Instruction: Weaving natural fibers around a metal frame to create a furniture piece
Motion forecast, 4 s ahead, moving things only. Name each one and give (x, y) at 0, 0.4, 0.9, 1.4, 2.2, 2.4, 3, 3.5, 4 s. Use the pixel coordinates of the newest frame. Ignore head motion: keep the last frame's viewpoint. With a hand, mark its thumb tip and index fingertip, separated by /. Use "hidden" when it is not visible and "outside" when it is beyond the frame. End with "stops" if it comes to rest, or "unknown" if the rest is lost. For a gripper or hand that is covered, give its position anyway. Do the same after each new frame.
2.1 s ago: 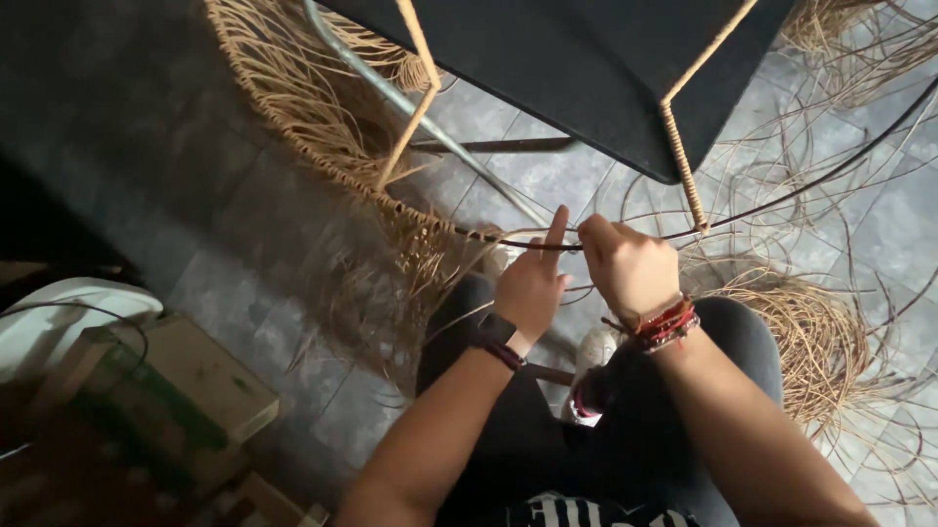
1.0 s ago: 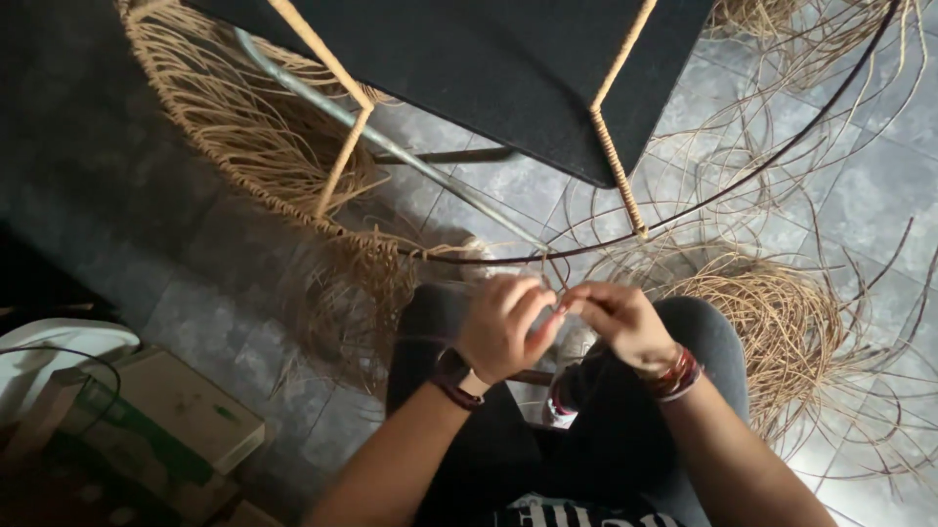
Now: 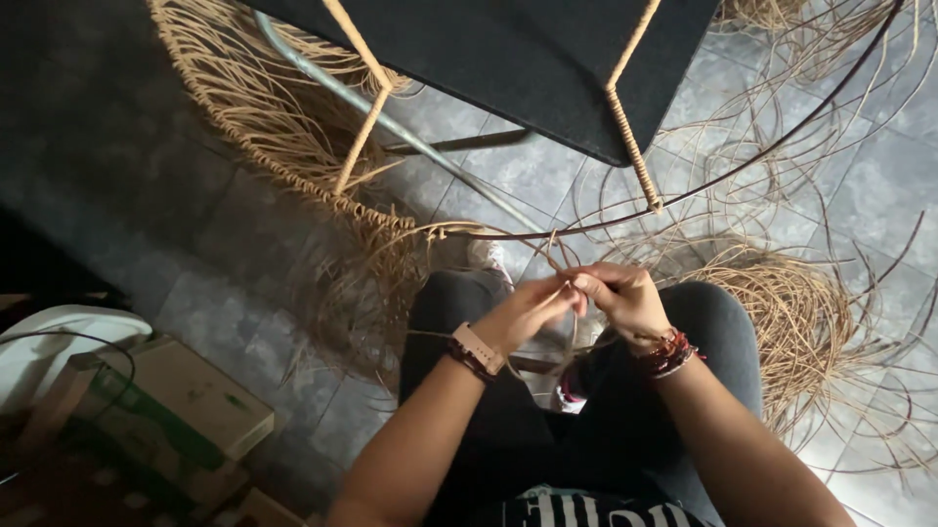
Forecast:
tan fiber strand: (564, 266) (560, 277) (558, 274) (556, 265) (542, 272) (538, 258) (525, 267) (531, 265) (521, 254)
left hand: (585, 309)/(592, 321) (601, 373)/(591, 391) (597, 344)/(586, 363) (571, 316)/(562, 337) (527, 335)/(497, 339) (532, 301)/(495, 294) (510, 312)/(488, 325) (529, 258)/(518, 261) (496, 186)/(492, 200)
right hand: (569, 273)/(562, 270) (571, 270)/(560, 269) (575, 269)/(564, 268) (571, 274)/(562, 274) (562, 271)/(547, 268) (550, 271)/(531, 276) (537, 286)/(525, 285) (548, 285)/(534, 279) (548, 313)/(531, 316)

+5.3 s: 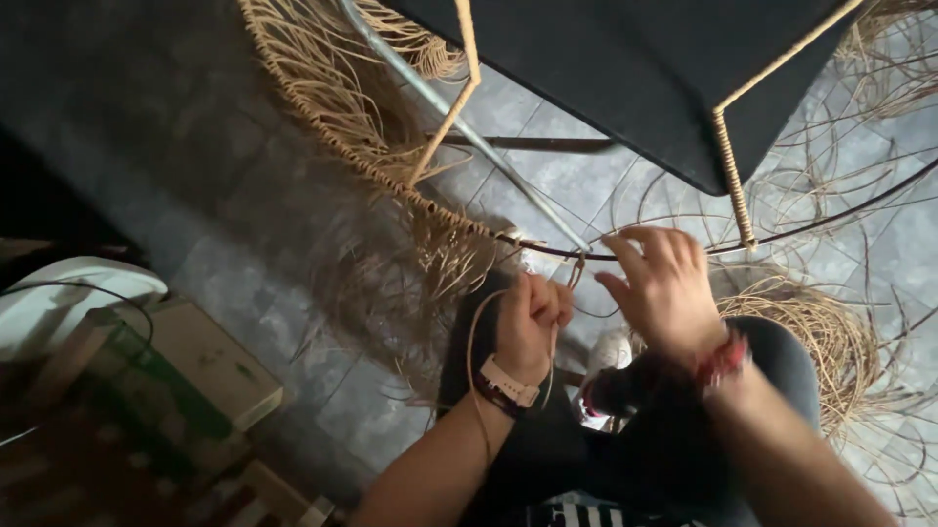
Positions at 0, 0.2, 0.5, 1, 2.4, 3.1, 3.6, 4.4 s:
tan fiber strand: (577, 269) (567, 266) (504, 248) hidden hidden hidden hidden hidden
tan fiber strand: hidden hidden hidden hidden (795, 381) outside outside outside
left hand: (521, 272)/(529, 315) (549, 292)/(564, 320) (512, 306)/(517, 307) (677, 361)/(701, 369) (858, 394)/(830, 387) outside outside outside
right hand: (599, 281)/(607, 253) (571, 261)/(575, 253) (521, 247)/(524, 239) (698, 339)/(695, 307) (789, 382)/(773, 400) outside outside outside

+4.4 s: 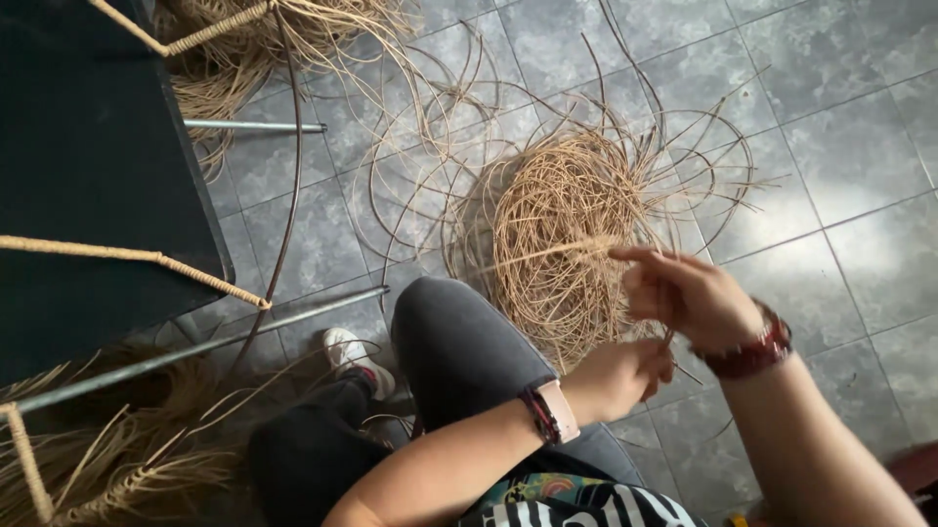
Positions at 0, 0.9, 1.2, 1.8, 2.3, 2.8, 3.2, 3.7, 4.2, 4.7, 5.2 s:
tan fiber strand: (601, 246) (594, 279) (602, 292) (578, 300) (558, 328) (446, 395) (377, 415) (355, 434) (337, 438) (331, 438) (305, 413)
left hand: (663, 351)/(663, 375) (508, 216)/(541, 213) (541, 237)/(561, 208) (539, 253)/(575, 288) (539, 327)/(532, 331) (459, 445)/(422, 379) (341, 489)/(274, 449) (345, 495)/(287, 455) (336, 484)/(282, 448) (281, 486)/(279, 480) (258, 494)/(245, 470)
right hand: (655, 260)/(615, 259) (616, 314)/(600, 335) (605, 309)/(578, 315) (595, 320)/(584, 332) (583, 330)/(571, 321) (463, 411)/(462, 403) (443, 377)/(443, 375) (396, 410)/(415, 403) (367, 418)/(375, 406) (372, 416)/(395, 429) (352, 383)/(353, 381)

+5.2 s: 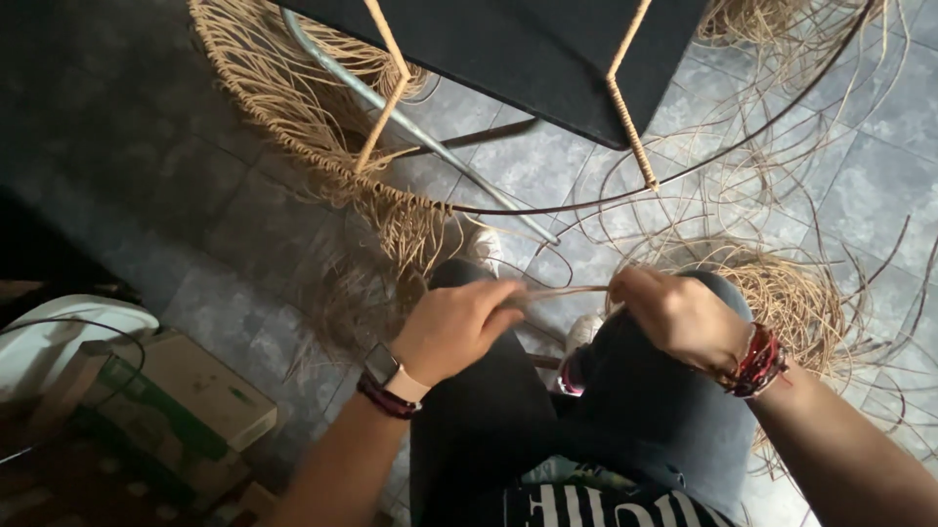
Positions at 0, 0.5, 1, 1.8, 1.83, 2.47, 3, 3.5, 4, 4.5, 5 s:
tan fiber strand: (583, 290) (549, 183) (564, 242) (557, 239) (558, 240) (548, 247) (555, 249) (552, 242) stops
left hand: (521, 311)/(520, 285) (522, 259)/(536, 228) (566, 296)/(552, 307) (567, 284)/(561, 268) (567, 290)/(560, 278) (584, 347)/(583, 338) (592, 347)/(580, 371) (586, 274)/(585, 300) (578, 257)/(578, 263) (596, 316)/(591, 328) (539, 297)/(506, 307)
right hand: (620, 303)/(613, 300) (562, 197)/(559, 185) (569, 282)/(562, 268) (576, 254)/(566, 266) (573, 254)/(563, 266) (559, 250)/(557, 250) (572, 248)/(566, 252) (563, 250)/(556, 253) (581, 257)/(565, 246) stops

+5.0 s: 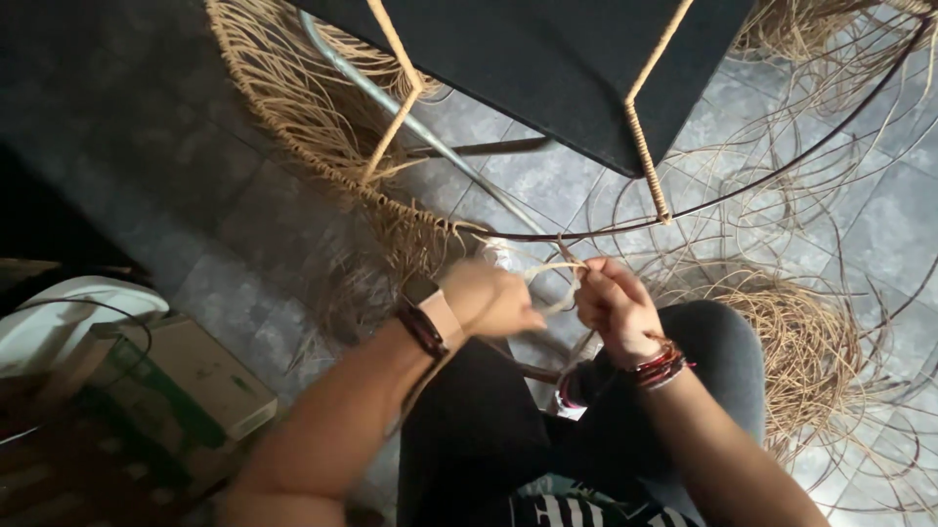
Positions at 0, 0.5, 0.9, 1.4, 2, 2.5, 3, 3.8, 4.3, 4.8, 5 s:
tan fiber strand: (567, 263) (557, 269) (555, 263) (544, 268) (544, 251) (540, 257) (537, 260) (533, 261) (458, 247) hidden hidden
left hand: (545, 320)/(511, 327) (535, 334)/(523, 343) (519, 340)/(506, 340) (532, 327)/(524, 300) (538, 215)/(529, 221) (528, 181)/(519, 188) (507, 297)/(517, 298) (525, 304)/(528, 319) (432, 297)/(457, 284) (773, 381)/(781, 391) (830, 404)/(835, 413)
right hand: (591, 275)/(580, 273) (569, 292)/(557, 288) (567, 293)/(554, 289) (558, 300)/(547, 298) (562, 294)/(551, 287) (556, 321)/(543, 323) (529, 346)/(520, 356) (537, 256)/(541, 250) (515, 259)/(510, 237) (730, 385)/(745, 352) (773, 410)/(785, 389)

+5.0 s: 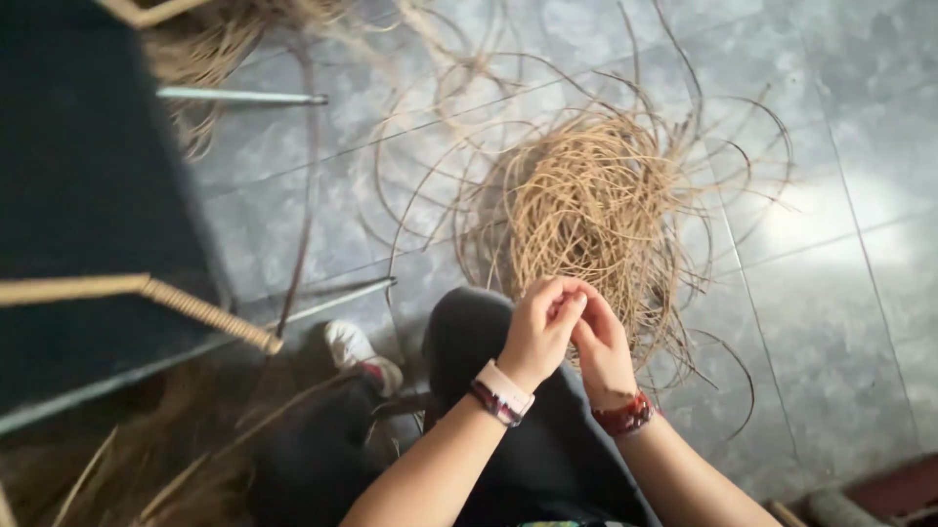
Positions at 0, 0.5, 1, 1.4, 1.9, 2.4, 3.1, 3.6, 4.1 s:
tan fiber strand: hidden hidden hidden (550, 237) (599, 340) (689, 349) (692, 360) (727, 375) (684, 372)
left hand: (578, 294)/(587, 295) (546, 247)/(554, 243) (543, 246)/(551, 247) (545, 236)/(533, 240) (615, 264)/(635, 294) (701, 391)/(706, 361) (666, 332)/(713, 306) (739, 432)/(727, 412) (682, 340)/(697, 354)
right hand: (570, 313)/(566, 284) (553, 264)/(563, 256) (516, 258)/(523, 258) (555, 252)/(549, 235) (608, 389)/(620, 393) (697, 324)/(702, 365) (698, 360)/(714, 404) (709, 317)/(696, 347) (690, 297)/(655, 279)

